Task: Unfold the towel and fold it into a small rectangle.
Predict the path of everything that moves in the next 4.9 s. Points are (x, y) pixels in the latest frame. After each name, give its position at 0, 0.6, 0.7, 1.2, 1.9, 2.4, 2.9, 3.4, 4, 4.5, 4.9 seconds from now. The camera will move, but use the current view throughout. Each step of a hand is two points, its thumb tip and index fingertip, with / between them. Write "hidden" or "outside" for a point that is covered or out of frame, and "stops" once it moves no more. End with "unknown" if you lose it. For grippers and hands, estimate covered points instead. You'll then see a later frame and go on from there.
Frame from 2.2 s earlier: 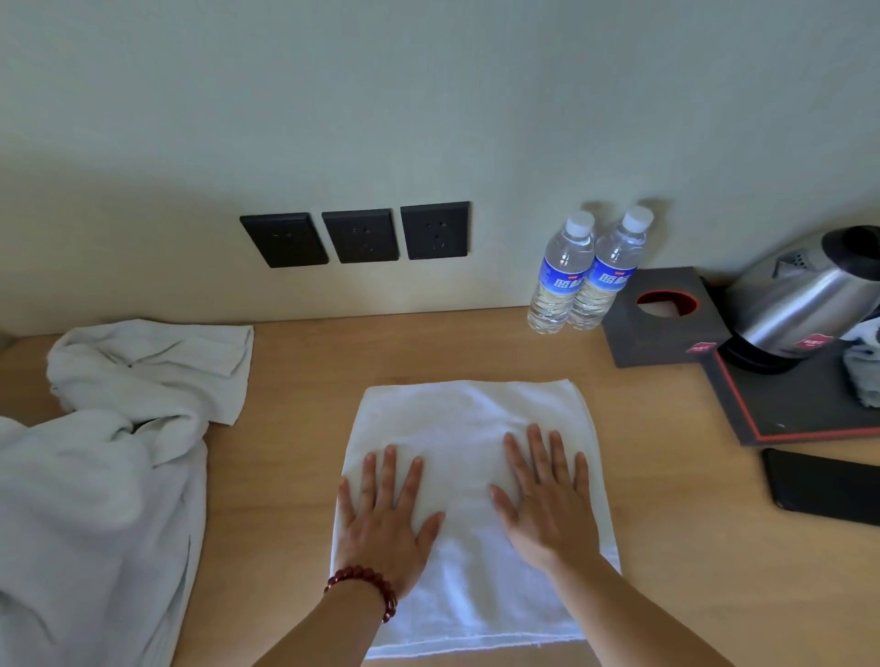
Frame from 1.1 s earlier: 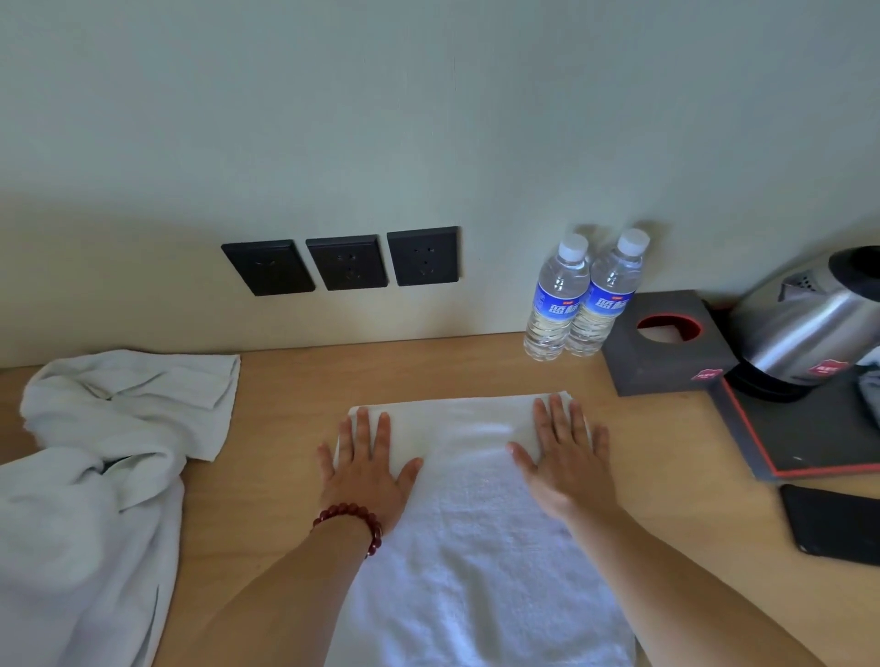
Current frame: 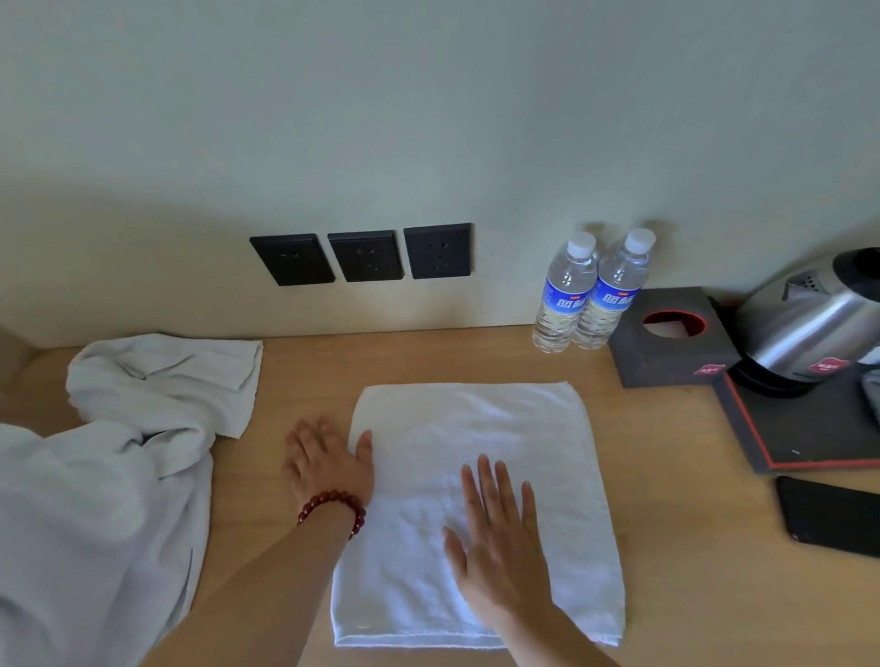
white hand towel: (474, 506) (474, 506) (474, 506) (457, 507) (472, 502) (505, 503) (510, 505) (507, 503) (508, 502) (504, 495) (476, 481)
left hand: (364, 432)/(318, 418) (363, 419)/(332, 415) (369, 413)/(343, 412) (353, 397)/(337, 395) (360, 368)/(351, 376) (456, 364)/(448, 374) (482, 380)/(468, 387) (489, 391)/(467, 386) (475, 377)/(457, 370) (428, 401)/(418, 387) (366, 501)/(345, 502)
right hand: (445, 524)/(468, 469) (328, 658)/(358, 630) outside/(352, 644) outside/(341, 653) (380, 590)/(381, 598) (469, 601)/(467, 608) (486, 606)/(475, 631) (482, 594)/(471, 636) (458, 588)/(475, 580) (485, 616)/(499, 561) (570, 522)/(541, 494)

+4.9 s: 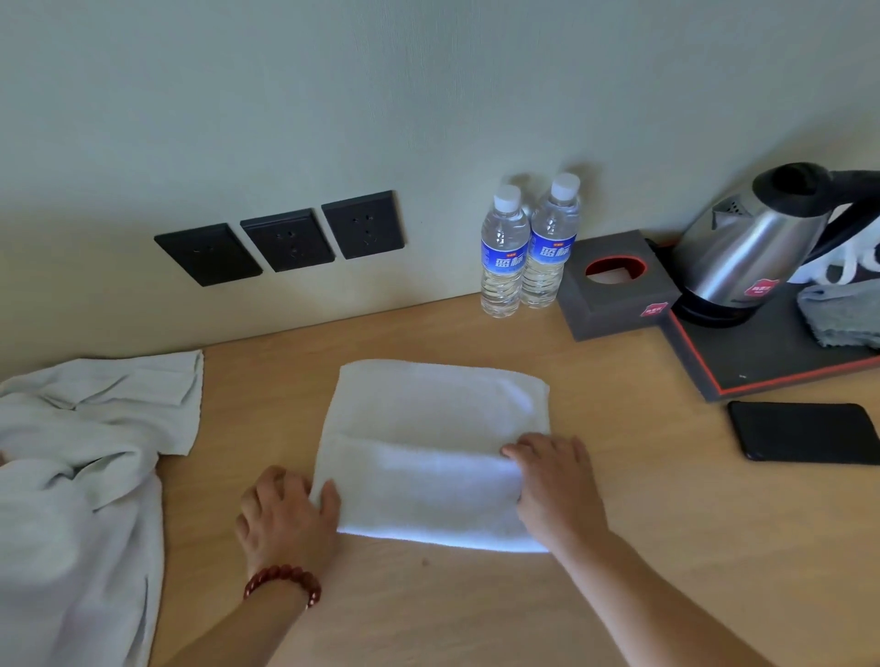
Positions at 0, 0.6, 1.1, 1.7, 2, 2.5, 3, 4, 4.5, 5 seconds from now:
white hand towel: (433, 454) (442, 451) (438, 465) (434, 486) (436, 473) (432, 471) (429, 462) (432, 464) (432, 464) (437, 469)
left hand: (330, 494)/(309, 499) (387, 453)/(378, 432) (370, 466)/(358, 476) (367, 618)/(357, 613) (343, 520)/(351, 518) (326, 505)/(317, 510) (314, 481)/(308, 485) (402, 526)/(382, 478) (388, 388)/(360, 342) (367, 402)/(353, 397)
right hand: (535, 479)/(506, 457) (544, 445)/(525, 426) (557, 450)/(548, 450) (579, 540)/(568, 547) (550, 462)/(539, 461) (537, 474)/(537, 456) (558, 450)/(553, 443) (489, 489)/(500, 441) (477, 395)/(469, 347) (482, 406)/(496, 383)

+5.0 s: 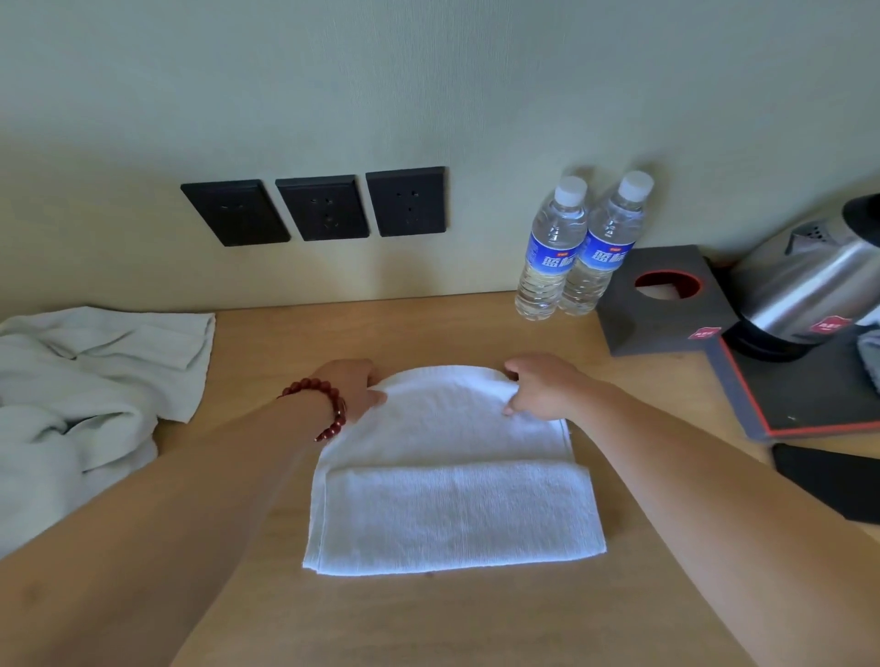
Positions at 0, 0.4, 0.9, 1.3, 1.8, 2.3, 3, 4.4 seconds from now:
white hand towel: (454, 474) (452, 459) (456, 458) (454, 456) (448, 452) (447, 464) (444, 492) (440, 496)
left hand: (383, 392)/(369, 384) (379, 381)/(388, 344) (375, 400)/(369, 354) (376, 392)/(368, 372) (378, 386)/(371, 340) (350, 388)/(362, 387) (308, 471)/(327, 476) (397, 460)/(385, 408)
right hand: (506, 412)/(524, 390) (541, 392)/(543, 391) (552, 399)/(550, 396) (536, 400)/(522, 375) (543, 373)/(530, 366) (567, 413)/(560, 405) (557, 553)/(539, 551) (444, 487)/(474, 436)

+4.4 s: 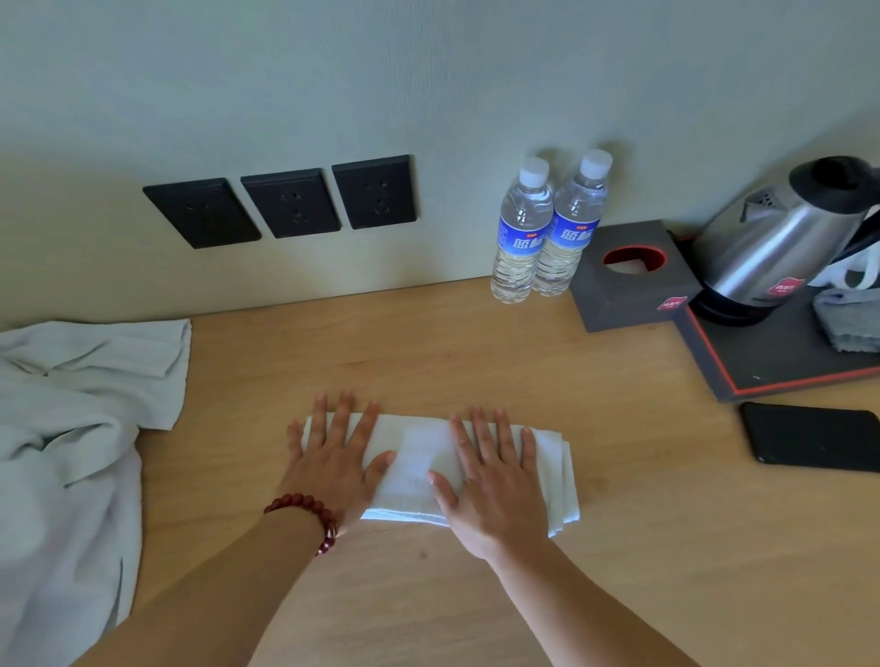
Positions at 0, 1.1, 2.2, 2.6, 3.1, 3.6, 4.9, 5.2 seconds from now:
left hand: (385, 448)/(370, 399) (384, 459)/(363, 418) (394, 478)/(370, 439) (389, 479)/(352, 445) (400, 489)/(386, 450) (387, 483)/(366, 461) (324, 491)/(280, 461) (277, 467)/(272, 455)
right hand: (433, 470)/(459, 419) (469, 457)/(494, 423) (430, 477)/(449, 433) (434, 476)/(458, 426) (411, 497)/(425, 443) (405, 498)/(430, 445) (506, 463)/(532, 424) (526, 450)/(567, 415)

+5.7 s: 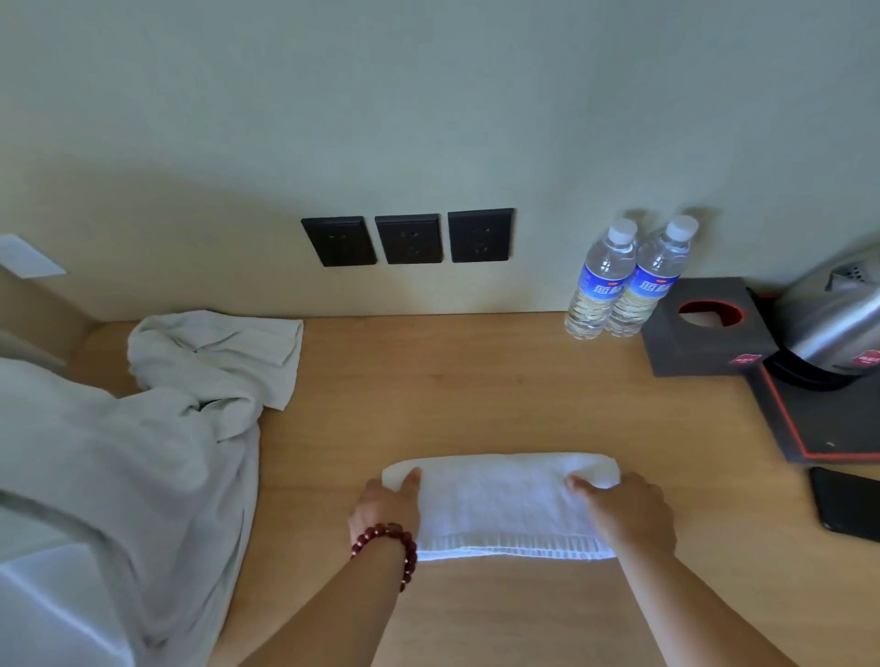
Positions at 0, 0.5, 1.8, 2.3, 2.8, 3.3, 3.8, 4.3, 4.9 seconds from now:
white hand towel: (498, 503) (468, 520) (625, 449) (690, 459) stops
white hand towel: (216, 355) (216, 355) (216, 355) (223, 352) (229, 350) (235, 348) (347, 350) (452, 400) (512, 426)
left hand: (411, 465)/(380, 485) (387, 499)/(362, 497) (432, 466)/(400, 428) unknown
right hand: (569, 473)/(616, 486) (543, 488)/(583, 487) (632, 473)/(640, 439) unknown

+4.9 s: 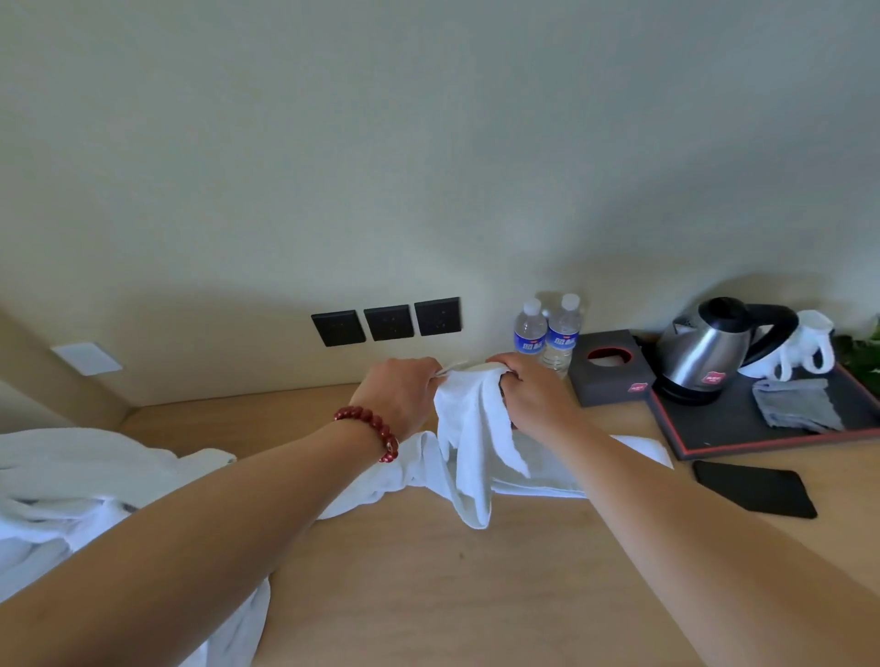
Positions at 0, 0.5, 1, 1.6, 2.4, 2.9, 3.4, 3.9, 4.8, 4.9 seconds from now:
white hand towel: (465, 440) (454, 419) (397, 408) (406, 340) (429, 478) (444, 504) (450, 515) (456, 506) (436, 488) (436, 488)
left hand: (439, 364)/(429, 380) (437, 310)/(440, 323) (395, 268)/(391, 293) (329, 244)/(316, 271) (341, 541)/(348, 534) (358, 587)/(357, 585) (373, 617)/(344, 631) (405, 534)/(399, 520) (430, 516)/(423, 523) (428, 516)/(426, 521)
right hand: (513, 374)/(486, 364) (482, 398)/(488, 396) (401, 337)/(417, 330) (506, 214)/(495, 205) (516, 513)/(519, 521) (492, 568)/(488, 580) (462, 597)/(503, 615) (496, 411)/(515, 431) (429, 557)/(419, 566) (425, 546)/(414, 556)

